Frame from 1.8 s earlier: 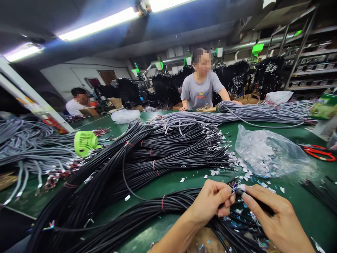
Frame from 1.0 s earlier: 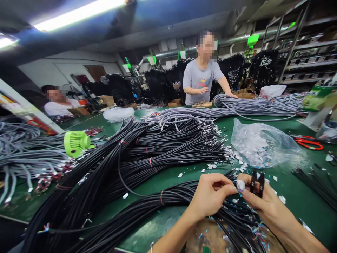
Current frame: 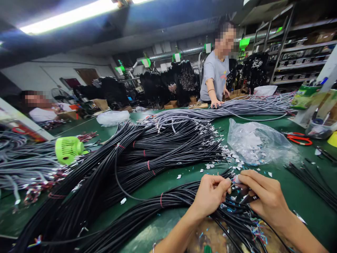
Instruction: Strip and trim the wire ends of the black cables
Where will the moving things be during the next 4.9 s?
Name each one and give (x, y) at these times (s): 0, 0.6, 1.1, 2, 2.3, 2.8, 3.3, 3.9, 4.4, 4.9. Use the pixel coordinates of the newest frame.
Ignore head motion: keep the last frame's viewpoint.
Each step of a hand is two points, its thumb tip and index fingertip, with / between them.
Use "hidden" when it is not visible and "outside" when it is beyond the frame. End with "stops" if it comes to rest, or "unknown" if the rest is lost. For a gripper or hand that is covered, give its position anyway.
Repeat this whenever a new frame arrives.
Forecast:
small black wire snips: (249, 197) (255, 187) (244, 183) (249, 178) (255, 179) (254, 189) (254, 191) (253, 192) (252, 191) (257, 190)
left hand: (234, 178)/(229, 195) (233, 176)/(229, 192) (238, 181)/(231, 194) (238, 187)/(230, 190) (238, 189)/(228, 190) (227, 182)/(222, 191) (220, 182)/(224, 193) (220, 182)/(225, 192) (220, 182)/(225, 192) (222, 178)/(228, 187)
right hand: (253, 190)/(236, 181) (256, 181)/(241, 174) (243, 181)/(239, 183) (235, 174)/(241, 190) (240, 172)/(242, 184) (237, 184)/(230, 179) (238, 184)/(230, 179) (235, 183)/(228, 180) (236, 184)/(230, 179) (238, 182)/(233, 178)

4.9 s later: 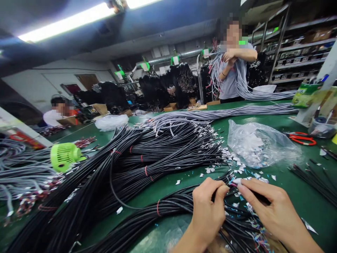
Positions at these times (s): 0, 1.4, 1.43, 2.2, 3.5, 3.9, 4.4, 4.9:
small black wire snips: (261, 197) (258, 197) (258, 197) (258, 199) (251, 190) (265, 190) (256, 203) (250, 193)
black cable with colored wire ends: (229, 184) (227, 185) (227, 185) (228, 185) (234, 194) (231, 193) (231, 210) (225, 192)
left hand: (222, 185)/(229, 195) (225, 185)/(229, 194) (225, 186)/(229, 194) (225, 187)/(228, 191) (236, 197)/(236, 204) (236, 189)/(230, 211) (238, 210)/(228, 220) (230, 188)/(224, 204)
right hand: (239, 189)/(234, 184) (240, 190)/(234, 182) (240, 190)/(234, 183) (240, 191)/(235, 184) (236, 193)/(242, 199) (252, 182)/(249, 182) (237, 217)/(251, 232) (255, 176)/(261, 184)

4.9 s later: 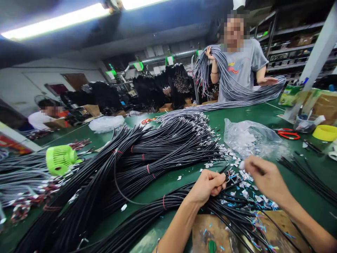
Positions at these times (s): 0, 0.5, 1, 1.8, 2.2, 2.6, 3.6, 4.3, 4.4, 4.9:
small black wire snips: (246, 178) (242, 172) (256, 139) (250, 173) (248, 176) (248, 176) (241, 189) (250, 177) (250, 177) (248, 179)
black cable with colored wire ends: (225, 179) (224, 175) (223, 172) (229, 174) stops
left hand: (229, 175)/(224, 190) (228, 175)/(224, 187) (226, 169)/(224, 182) (232, 174)/(228, 182) (230, 172)/(228, 181) (231, 174)/(229, 182) (228, 169)/(226, 180) (232, 176)/(223, 181) stops
right hand: (250, 165)/(255, 171) (228, 176)/(237, 188) (240, 144)/(244, 157) (234, 171)/(239, 180) (234, 174)/(232, 175) (235, 174)/(233, 174) (241, 184)/(229, 180) (233, 173)/(236, 181) (233, 172)/(237, 181) (234, 176)/(235, 183)

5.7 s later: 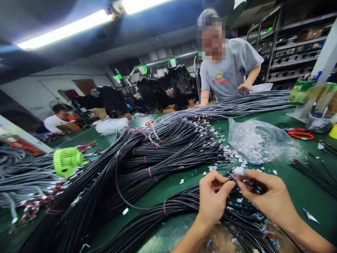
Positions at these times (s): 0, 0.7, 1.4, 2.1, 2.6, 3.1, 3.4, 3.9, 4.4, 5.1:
small black wire snips: (254, 186) (258, 185) (259, 166) (252, 161) (265, 170) (265, 178) (262, 178) (269, 182) (262, 172) (265, 183)
black cable with colored wire ends: (232, 179) (232, 180) (234, 188) (231, 175) (241, 173) (239, 173) (238, 171) (238, 175) (234, 173) (237, 175)
left hand: (235, 181)/(228, 189) (237, 182)/(230, 187) (235, 197)/(239, 188) (236, 189)/(235, 185) (243, 175)/(245, 173) (238, 173)/(241, 174) (238, 172)/(240, 173) (237, 174)/(244, 187) (232, 167)/(238, 185) (236, 169)/(240, 187)
right hand: (240, 185)/(236, 172) (240, 183)/(237, 170) (254, 165)/(247, 156) (252, 163)/(247, 164) (250, 168)/(250, 177) (248, 178)/(248, 177) (248, 175)/(246, 172) (249, 178)/(248, 175) (249, 173)/(245, 160) (247, 177)/(242, 170)

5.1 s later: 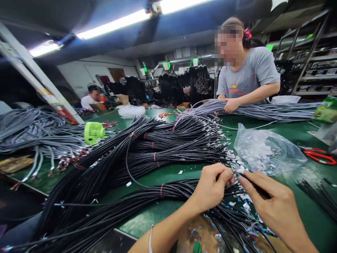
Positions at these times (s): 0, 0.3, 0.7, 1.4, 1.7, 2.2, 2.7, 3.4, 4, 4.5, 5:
small black wire snips: (259, 189) (259, 177) (269, 193) (265, 194) (266, 182) (270, 180) (267, 185) (264, 197) (264, 196) (265, 195) (265, 193)
black cable with colored wire ends: (232, 176) (232, 177) (238, 179) (239, 182) (240, 183) (234, 172) (238, 177) (237, 180) (235, 181) (236, 179) (233, 175)
left hand: (232, 169)/(233, 187) (232, 167)/(231, 184) (239, 179)/(242, 189) (239, 183)/(239, 187) (234, 188)/(237, 195) (233, 171)/(237, 180) (240, 179)/(240, 172) (227, 182)/(241, 192) (227, 184)/(242, 192) (228, 182)/(244, 182) (233, 172)/(233, 189)
right hand: (242, 180)/(239, 173) (250, 173)/(252, 166) (250, 182)/(247, 172) (248, 185)/(246, 177) (244, 183)/(243, 175) (247, 175)/(246, 169) (243, 179)/(245, 183) (242, 184)/(233, 176) (243, 183)/(235, 177) (243, 183)/(236, 175) (244, 182)/(239, 177)

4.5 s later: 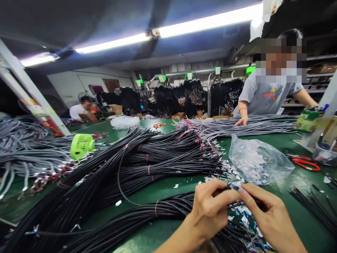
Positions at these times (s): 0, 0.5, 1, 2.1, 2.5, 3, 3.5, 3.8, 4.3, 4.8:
small black wire snips: (260, 204) (259, 202) (260, 194) (274, 182) (259, 186) (267, 194) (260, 203) (264, 193) (270, 206) (263, 198)
black cable with colored wire ends: (232, 190) (229, 186) (233, 191) (232, 192) (236, 196) (232, 190) (235, 192) (235, 193) (236, 194) (235, 190)
left hand: (225, 193)/(240, 192) (229, 182)/(230, 200) (233, 193)/(235, 196) (232, 192)/(235, 204) (237, 195)/(233, 199) (232, 190)/(231, 196) (235, 193)/(237, 187) (235, 194)/(243, 201) (234, 193)/(238, 201) (231, 191)/(240, 187)
right hand: (239, 193)/(232, 185) (240, 192)/(235, 187) (238, 190)/(243, 195) (249, 181)/(252, 186) (242, 184)/(249, 197) (242, 189)/(244, 195) (240, 195)/(241, 202) (243, 188)/(243, 197) (246, 194)/(248, 202) (241, 192)/(242, 203)

